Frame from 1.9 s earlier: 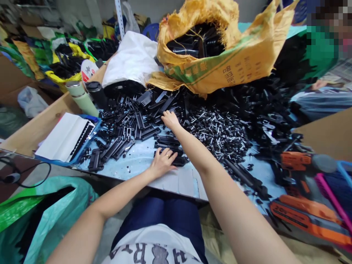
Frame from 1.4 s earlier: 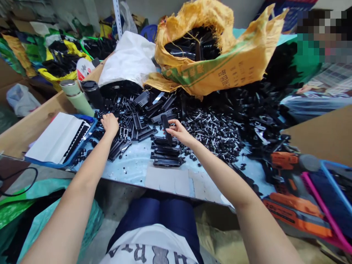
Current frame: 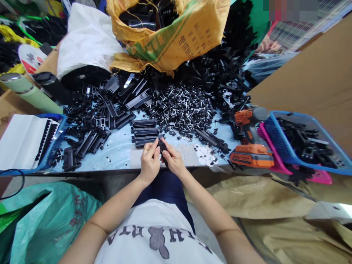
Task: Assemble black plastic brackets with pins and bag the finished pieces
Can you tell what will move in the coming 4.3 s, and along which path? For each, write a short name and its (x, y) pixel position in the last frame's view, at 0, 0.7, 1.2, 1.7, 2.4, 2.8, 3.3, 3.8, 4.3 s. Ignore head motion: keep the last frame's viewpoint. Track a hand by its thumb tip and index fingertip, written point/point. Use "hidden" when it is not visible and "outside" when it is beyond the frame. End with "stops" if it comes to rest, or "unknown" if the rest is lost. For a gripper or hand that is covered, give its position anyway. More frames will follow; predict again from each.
black plastic bracket plate: (163, 150) (165, 161) (154, 154) (152, 155) (159, 156) (159, 156) (159, 156) (152, 156) (152, 156)
long black plastic bracket arm: (206, 136) (206, 137) (198, 133) (167, 160) (175, 161) (175, 161) (175, 161) (170, 160) (167, 160)
left hand: (156, 149)/(157, 138) (156, 159)/(165, 157) (158, 158)/(160, 152) (166, 165)/(162, 150) (175, 140)/(176, 138) (166, 135)/(169, 134) (127, 157)/(129, 154) (135, 151)/(139, 152) (141, 150)/(142, 152)
right hand: (164, 153)/(162, 139) (210, 134)/(212, 134) (199, 140)/(199, 137) (172, 164)/(175, 160) (180, 143)/(180, 142) (182, 147)/(179, 145) (179, 145)/(179, 144) (169, 156)/(167, 155) (166, 157)/(164, 157)

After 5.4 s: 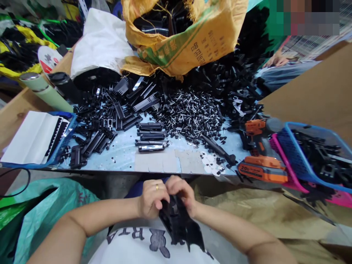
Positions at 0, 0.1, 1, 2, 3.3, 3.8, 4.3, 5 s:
black plastic bracket plate: (174, 216) (174, 206) (149, 127) (152, 119) stops
black plastic bracket plate: hidden hidden (144, 104) (138, 103) (167, 157) (171, 152) (161, 154) (166, 160)
long black plastic bracket arm: (193, 231) (188, 211) hidden hidden hidden hidden hidden hidden
long black plastic bracket arm: hidden hidden hidden hidden (220, 151) (220, 151) (220, 151) (214, 145)
left hand: (155, 207)/(170, 204) (158, 209)/(174, 189) (159, 157)/(160, 144) (163, 144)/(160, 131) (146, 140)/(149, 134) (163, 156)/(166, 145) (154, 156)/(152, 145) (160, 161)/(168, 157)
right hand: (187, 201)/(170, 196) (180, 184)/(165, 173) (148, 130)/(147, 122) (141, 107)/(139, 104) (167, 155)/(165, 145) (171, 158)/(170, 143) (166, 157)/(162, 146) (216, 139)/(217, 141)

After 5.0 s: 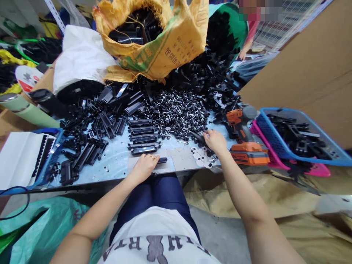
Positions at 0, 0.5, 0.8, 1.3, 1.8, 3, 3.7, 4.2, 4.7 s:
black plastic bracket plate: (157, 161) (150, 159) (150, 161) (148, 162) (148, 163) (158, 159) (155, 160) (164, 158) (165, 206)
long black plastic bracket arm: (201, 139) (213, 133) (168, 152) (166, 166) (164, 164) (173, 164) (179, 162) (172, 162) (182, 213)
left hand: (152, 163)/(160, 158) (161, 158)/(161, 150) (161, 151)/(160, 149) (167, 175)/(161, 159) (163, 171)/(160, 160) (171, 133)/(173, 134) (144, 160)/(146, 155) (161, 166)/(160, 156) (152, 199)/(160, 206)
right hand: (202, 134)/(204, 135) (213, 129)/(213, 127) (171, 162)/(173, 163) (168, 171)/(173, 168) (168, 167)/(171, 163) (171, 152)/(173, 150) (168, 163)/(165, 158) (173, 166)/(176, 157) (187, 201)/(170, 198)

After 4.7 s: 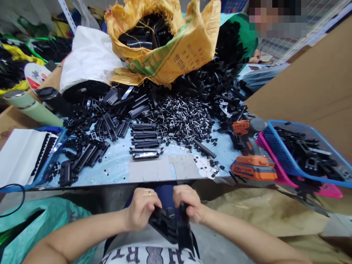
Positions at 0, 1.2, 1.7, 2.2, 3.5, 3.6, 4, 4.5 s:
orange cordless drill: (249, 149) (250, 152) (224, 126) (166, 117) (160, 115) (159, 115) (138, 109) hidden
black plastic bracket plate: (167, 221) (141, 131) hidden hidden hidden hidden hidden hidden
left hand: (153, 214)/(161, 220) (152, 133)/(145, 127) (149, 132)/(143, 126) (152, 131)/(147, 126) (156, 136)/(146, 130) (157, 137)/(146, 129) (158, 140)/(148, 130) (159, 143)/(149, 130)
right hand: (191, 218)/(172, 212) (232, 137)/(237, 137) (202, 117)/(205, 112) (159, 121)/(157, 114) unknown

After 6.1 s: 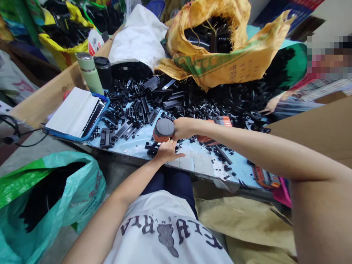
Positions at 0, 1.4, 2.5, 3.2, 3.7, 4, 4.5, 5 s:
orange cordless drill: (184, 131) (209, 119) (210, 137) (202, 147) (249, 166) (270, 158) (261, 159) (261, 159)
left hand: (185, 154)/(177, 138) (175, 128)/(174, 121) (175, 159)/(173, 140) (171, 159)/(171, 144) (175, 156)/(175, 142) (179, 159)/(176, 143) (161, 153)/(159, 150) (174, 166)/(170, 162)
right hand: (174, 140)/(175, 137) (199, 122)/(201, 121) (203, 142)/(201, 139) (199, 156)/(199, 155) (250, 155)/(250, 153) (289, 165)/(286, 168) (264, 140)/(267, 136) (179, 121)/(177, 118)

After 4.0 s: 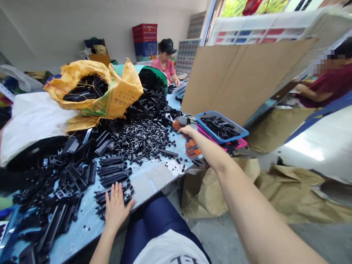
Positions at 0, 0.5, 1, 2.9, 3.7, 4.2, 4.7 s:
batch of assembled black brackets: (114, 183) (114, 183) (113, 185) outside hidden hidden hidden
black plastic bracket plate: hidden hidden hidden hidden (73, 184) (124, 184) (140, 188)
small black plastic piece: hidden hidden hidden hidden hidden (91, 199) (116, 191)
left hand: (132, 199)/(121, 185) (105, 216)/(104, 211) (122, 220)/(120, 214) outside (20, 250)/(32, 240) (95, 203)/(92, 196) (117, 195)/(117, 189)
right hand: (181, 145)/(185, 145) (166, 134)/(167, 129) (110, 163)/(107, 162) outside (71, 184)/(73, 180) (113, 176)/(115, 176) (143, 194)/(139, 184)

